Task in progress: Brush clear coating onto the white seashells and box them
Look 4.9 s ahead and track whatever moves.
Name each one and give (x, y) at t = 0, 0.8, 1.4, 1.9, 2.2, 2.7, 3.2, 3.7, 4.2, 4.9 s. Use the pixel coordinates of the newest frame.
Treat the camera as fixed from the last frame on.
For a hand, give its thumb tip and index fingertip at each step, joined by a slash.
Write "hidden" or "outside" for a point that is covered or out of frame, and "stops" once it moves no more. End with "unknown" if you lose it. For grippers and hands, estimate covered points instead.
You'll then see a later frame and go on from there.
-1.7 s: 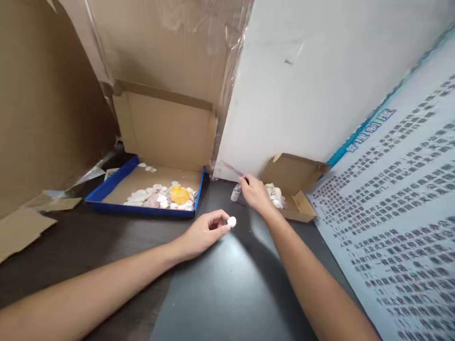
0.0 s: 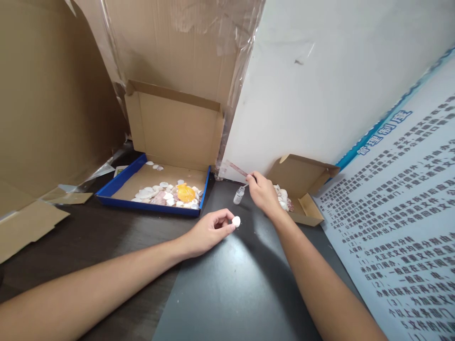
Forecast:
small white seashell: (236, 222) (234, 213) (235, 221) (233, 219) (231, 218) stops
small black-handled coating brush: (252, 180) (258, 202) (249, 225) (251, 225) (252, 222) (250, 226) (253, 220) (249, 226) stops
left hand: (240, 225)/(234, 228) (237, 216)/(232, 219) (240, 224)/(234, 227) (238, 221)/(232, 224) (237, 220)/(230, 223) (233, 217)/(229, 219) stops
right hand: (250, 175)/(245, 182) (265, 194)/(262, 204) (253, 227)/(250, 227) (254, 228)/(251, 233) (256, 226)/(250, 224) (249, 229)/(243, 223) (253, 226)/(247, 220) (246, 230)/(240, 222) (249, 229)/(243, 224) (249, 229)/(243, 227)

